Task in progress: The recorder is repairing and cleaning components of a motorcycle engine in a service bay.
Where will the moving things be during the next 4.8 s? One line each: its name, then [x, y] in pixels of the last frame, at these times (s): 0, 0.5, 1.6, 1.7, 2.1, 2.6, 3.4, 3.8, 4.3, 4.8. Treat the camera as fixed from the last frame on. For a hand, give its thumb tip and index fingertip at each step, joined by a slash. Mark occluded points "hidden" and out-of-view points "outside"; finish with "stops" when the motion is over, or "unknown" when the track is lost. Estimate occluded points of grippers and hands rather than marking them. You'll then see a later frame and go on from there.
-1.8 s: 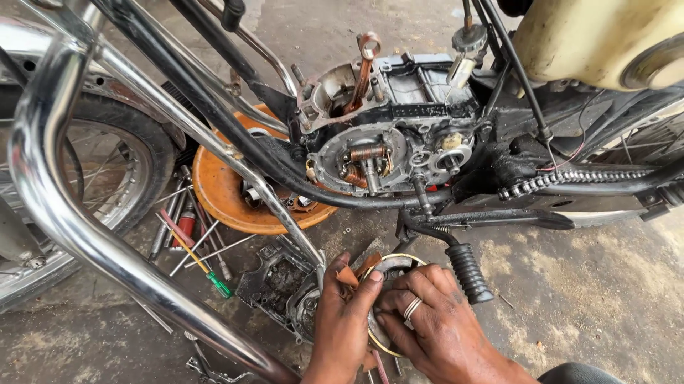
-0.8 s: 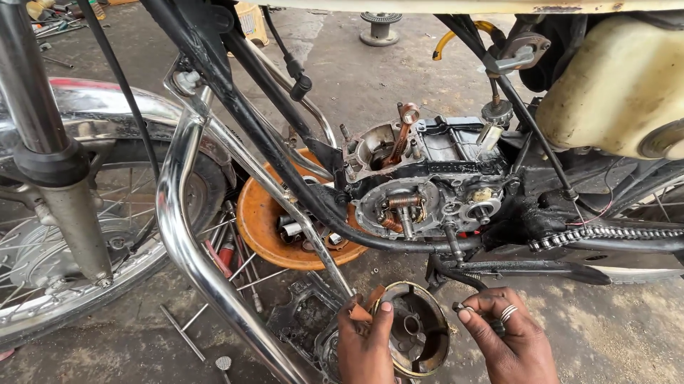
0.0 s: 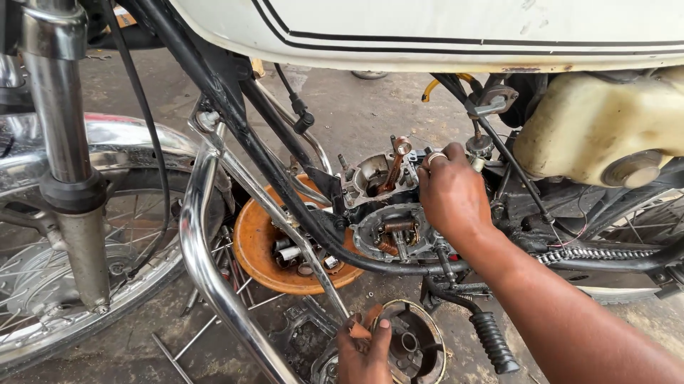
round metal flywheel rotor: [407, 342] [410, 342] [403, 337] [402, 339] [404, 350] [409, 335] outside outside outside outside
orange cleaning rag: [363, 325] [365, 324] [360, 323] [359, 323] [362, 334] [362, 325] outside outside [442, 374] outside
left hand: [382, 317]/[356, 315] [385, 317]/[357, 316] [379, 316]/[351, 319] [379, 317]/[351, 318] [385, 330]/[351, 329] [386, 321]/[357, 321] outside outside [428, 330]/[443, 355] [433, 345]/[434, 359]
right hand: [424, 164]/[432, 162] [415, 143]/[422, 145] [430, 263]/[437, 267] [431, 306]/[439, 309] outside outside [518, 320]/[516, 322] [497, 325]/[495, 330] [473, 342]/[472, 344] [447, 364]/[449, 353]

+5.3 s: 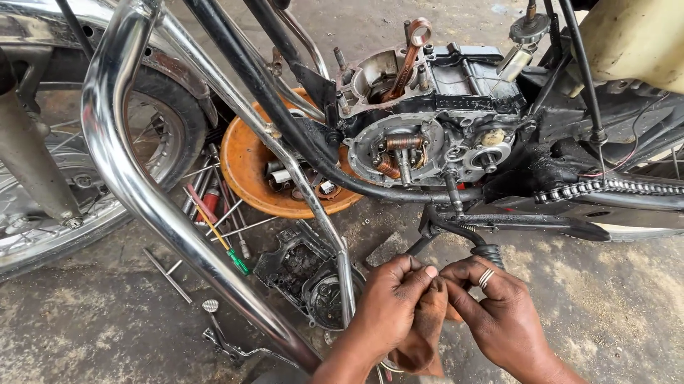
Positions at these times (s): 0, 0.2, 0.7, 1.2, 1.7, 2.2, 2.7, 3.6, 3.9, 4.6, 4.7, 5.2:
orange cleaning rag: [425, 325] [411, 307] [448, 312] [445, 308] [383, 270] [380, 261] [379, 262] [381, 266] [385, 271] [427, 255] [430, 257] [423, 230]
left hand: [430, 269]/[431, 284] [398, 247]/[404, 263] [443, 269]/[436, 246] [434, 259]/[429, 232] [359, 233]/[349, 224] [358, 231]/[347, 224] [358, 232]/[346, 223] [357, 237]/[342, 231] [354, 239]/[339, 232] [441, 263]/[434, 235] [440, 262]/[440, 245] [413, 220]/[406, 181]
right hand: [444, 288]/[443, 279] [463, 273]/[466, 270] [455, 289]/[460, 276] [461, 278]/[466, 272] [416, 169]/[420, 172] [399, 153]/[408, 156] [394, 153]/[402, 157] [407, 145]/[410, 153] [410, 147]/[413, 153] [432, 293]/[430, 264] [436, 303]/[433, 263] [454, 309]/[445, 263]

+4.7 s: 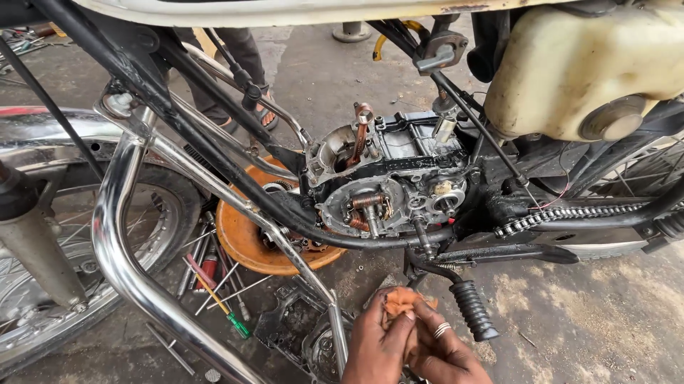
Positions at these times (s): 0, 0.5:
orange cleaning rag: [403, 304] [384, 284]
left hand: [407, 310]/[408, 292] [373, 276]/[363, 242]

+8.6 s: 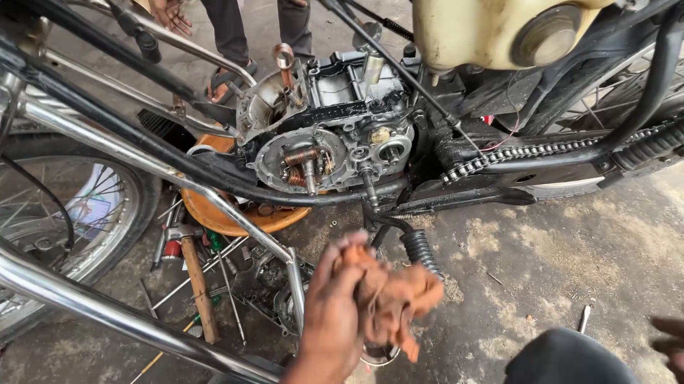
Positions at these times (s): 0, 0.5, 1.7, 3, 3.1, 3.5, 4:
round metal flywheel rotor: [379, 353] [379, 353] hidden [320, 317] [328, 320] [327, 315] [335, 317]
orange cleaning rag: [393, 299] [459, 268] [396, 299] [365, 273] [376, 273] [385, 310] [371, 269]
left hand: [365, 269]/[370, 242] [400, 316]/[390, 297] unknown

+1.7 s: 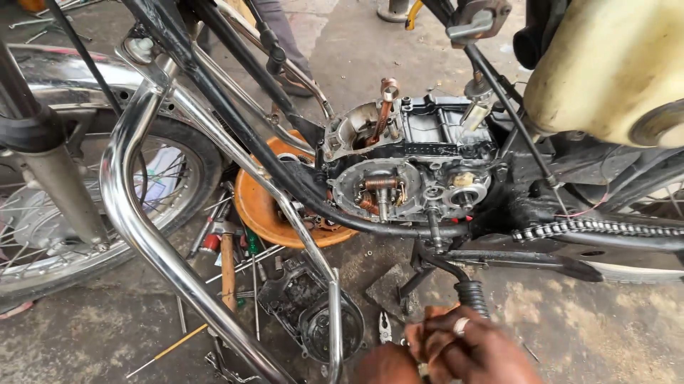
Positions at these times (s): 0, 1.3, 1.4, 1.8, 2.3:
orange cleaning rag: [433, 336] [409, 302] [417, 304] [421, 345] [420, 298]
right hand: [451, 336]/[437, 320] [401, 314]/[414, 309] [402, 323]/[410, 320] outside/[411, 361] [430, 322]/[427, 298]

